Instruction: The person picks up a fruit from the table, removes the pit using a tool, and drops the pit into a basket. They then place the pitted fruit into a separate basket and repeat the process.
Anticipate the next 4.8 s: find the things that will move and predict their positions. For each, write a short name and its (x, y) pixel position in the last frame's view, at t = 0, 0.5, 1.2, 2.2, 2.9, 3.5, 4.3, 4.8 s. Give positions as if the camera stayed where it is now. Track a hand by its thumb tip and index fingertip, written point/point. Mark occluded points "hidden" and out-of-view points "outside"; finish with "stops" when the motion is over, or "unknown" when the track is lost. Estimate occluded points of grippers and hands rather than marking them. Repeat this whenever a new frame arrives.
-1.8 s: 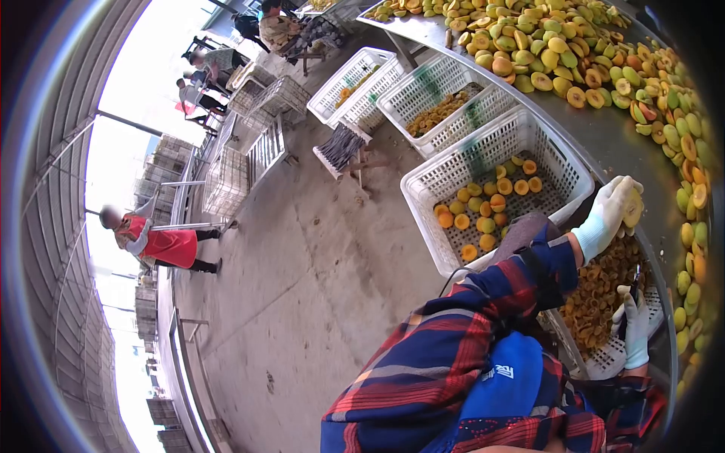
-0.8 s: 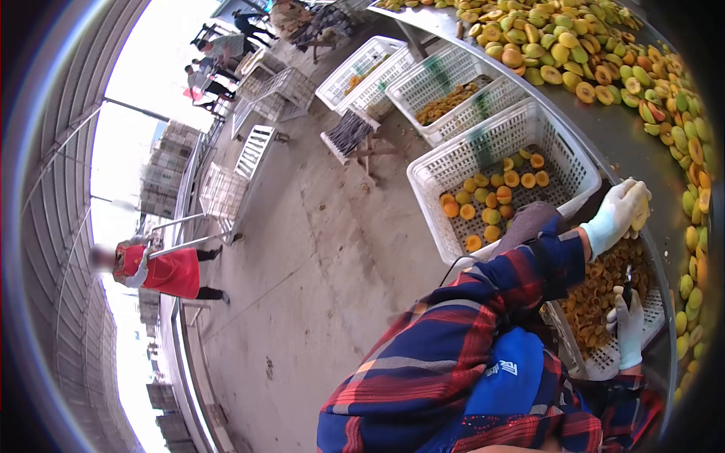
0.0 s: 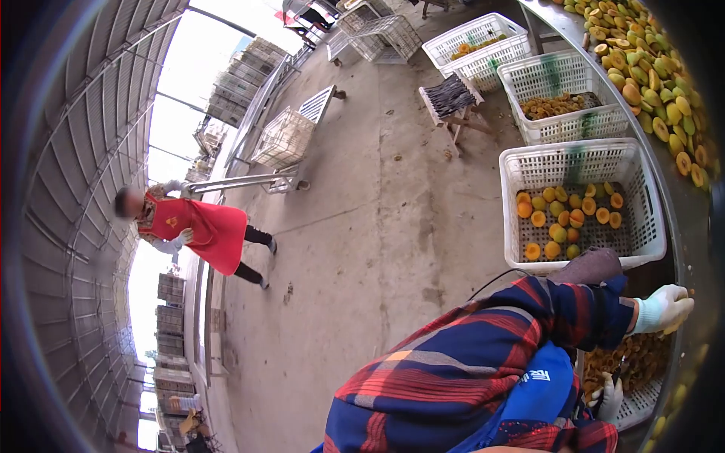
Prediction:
black-handled pitting tool: (617, 371) (627, 375) (641, 395) (664, 363) (663, 370) (662, 381) (653, 406) (610, 408)
yellow-green peach half: (675, 320) (683, 312) (689, 332) (682, 352) (678, 353) (678, 366) hidden (687, 337)
left hand: (685, 302)/(679, 315) (694, 279)/(687, 301) (701, 299)/(696, 318) unknown
right hand: (611, 377)/(606, 375) (620, 378)/(616, 374) (635, 394)/(641, 384) (653, 368)/(662, 368) (648, 382)/(641, 380) (652, 386)/(641, 390) (643, 411)/(630, 410) (606, 413)/(609, 412)

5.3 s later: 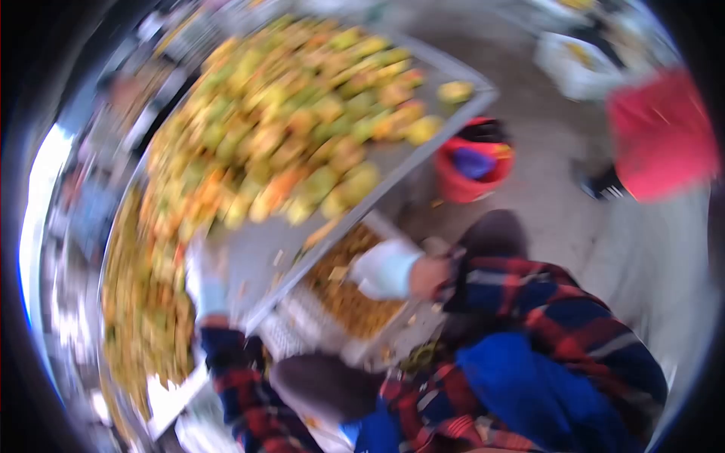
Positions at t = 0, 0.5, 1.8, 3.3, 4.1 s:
black-handled pitting tool: hidden hidden (390, 337) (370, 333) (373, 333)
yellow-orange peach half: hidden hidden (329, 357) (343, 334) (342, 336)
left hand: (217, 253)/(201, 234) (235, 208)/(220, 192) (319, 349)/(334, 352) (345, 329)/(340, 320) (325, 333)/(333, 312)
right hand: (364, 282)/(369, 278) (361, 287)/(365, 276) (397, 348)/(396, 332) (376, 347)/(375, 330) (379, 348)/(385, 330)

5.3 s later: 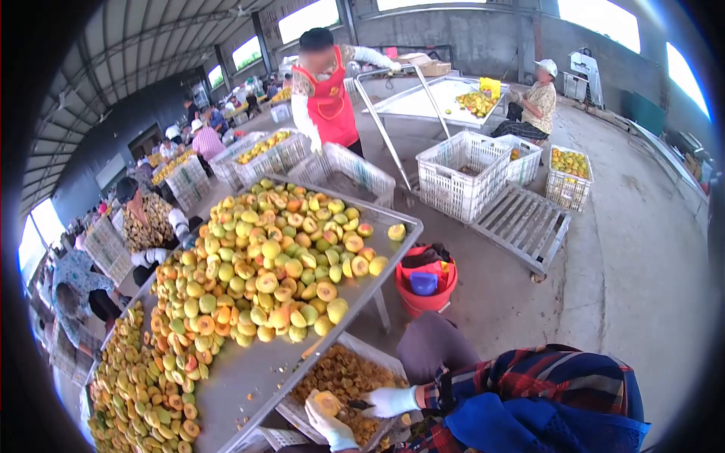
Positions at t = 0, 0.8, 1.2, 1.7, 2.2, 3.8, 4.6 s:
black-handled pitting tool: (358, 404) (359, 402) (359, 400) (355, 382) (378, 306) hidden (396, 306)
yellow-orange peach half: (326, 404) (336, 398) (335, 398) (330, 401) (335, 408) hidden (250, 436)
left hand: (311, 401)/(319, 392) (327, 394)/(329, 386) (320, 398)/(321, 385) (308, 400)/(323, 390) (311, 404)/(328, 395) unknown
right hand: (363, 415)/(362, 403) (362, 414)/(364, 404) (361, 411)/(364, 402) (353, 395)/(353, 393) (363, 328)/(347, 321) (616, 427)/(605, 403) (377, 333)/(358, 316)

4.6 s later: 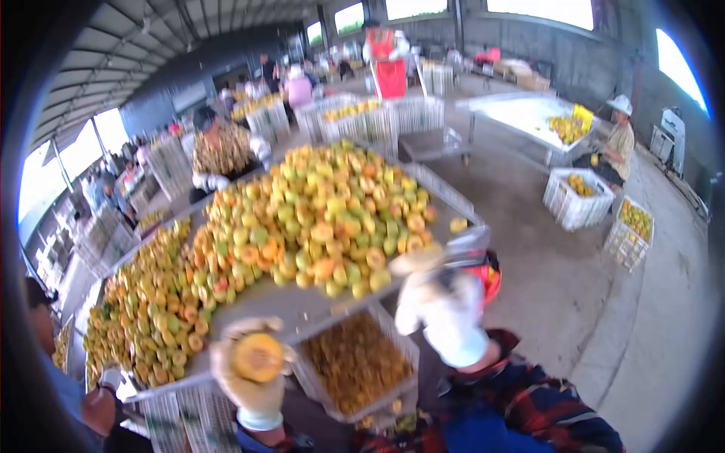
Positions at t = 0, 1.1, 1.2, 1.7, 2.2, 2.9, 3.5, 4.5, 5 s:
black-handled pitting tool: (444, 279) (311, 335) (312, 338) (314, 333) (310, 342) (312, 358) (301, 350) (343, 357) (343, 368)
yellow-orange peach half: (257, 357) (293, 329) (295, 332) (299, 330) (300, 333) (284, 337) (291, 341) hidden hidden
left hand: (223, 345)/(254, 326) (268, 320)/(294, 314) (270, 322)/(295, 317) (279, 320)/(297, 321) (277, 318)/(299, 319) (258, 328)/(286, 323) (267, 328)/(293, 328) (199, 363)/(197, 366) (203, 343)/(195, 341)
right hand: (418, 297)/(406, 277) (312, 342)/(321, 336) (314, 345)/(320, 338) (315, 340)/(325, 350) (311, 349)/(319, 363) (312, 364)/(314, 356) (306, 352)/(320, 371) (348, 361)/(354, 353) (347, 373)/(351, 366)

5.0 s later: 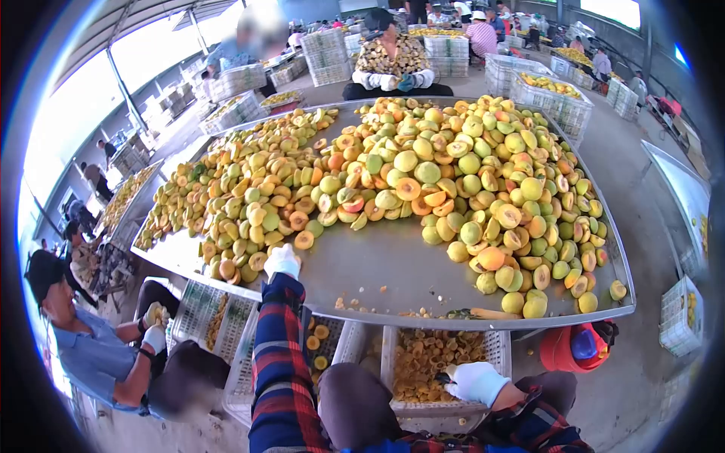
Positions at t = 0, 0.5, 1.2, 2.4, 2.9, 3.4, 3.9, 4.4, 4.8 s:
black-handled pitting tool: (444, 378) (441, 363) (428, 369) (409, 379) (396, 409) (390, 446) (453, 377) (452, 376) (441, 375)
orange peach half: (309, 273) (341, 301) (397, 349) (397, 359) (396, 371) (390, 385) (340, 382) hidden hidden
left hand: (298, 259)/(289, 252) (342, 294)/(344, 286) (383, 336)/(395, 338) (386, 353)/(396, 357) (382, 359)/(399, 373) (348, 372)/(386, 379) (335, 391)/(334, 374) (276, 364)/(264, 352) (363, 239)/(348, 219)
right hand: (446, 388)/(453, 379) (440, 372)/(443, 357) (428, 380)/(429, 369) (406, 394)/(409, 381) (399, 418)/(401, 422) outside/(387, 447) (452, 388)/(459, 376) (453, 387)/(456, 371) (443, 383)/(453, 375)

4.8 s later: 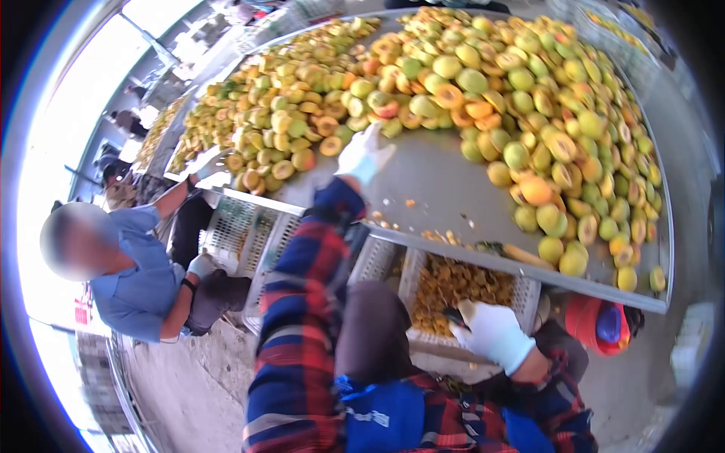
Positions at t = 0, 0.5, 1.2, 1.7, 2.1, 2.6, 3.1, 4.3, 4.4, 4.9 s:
black-handled pitting tool: (454, 316) (457, 316) (456, 289) (445, 284) (431, 283) (441, 292) (438, 300) (430, 308) (431, 307) (482, 292)
yellow peach half: hidden (356, 107) (383, 177) (426, 260) (428, 262) (429, 276) (430, 279) (426, 275) (417, 260) hidden
left hand: (391, 146)/(375, 124) (380, 109)/(359, 102) (373, 172)/(390, 165) (404, 241)/(429, 229) (413, 243)/(430, 238) (417, 238)/(442, 252) (420, 237)/(443, 263) (410, 232)/(438, 254) (401, 227)/(423, 237) (464, 182)/(461, 158)
right hand: (454, 327)/(467, 319) (456, 331)/(465, 313) (451, 305)/(460, 282) (440, 302)/(454, 285) (425, 298)/(440, 286) (439, 311)/(444, 301) (434, 320)/(440, 322) (424, 329)/(425, 315) (431, 326)/(434, 312) (481, 303)/(491, 298)

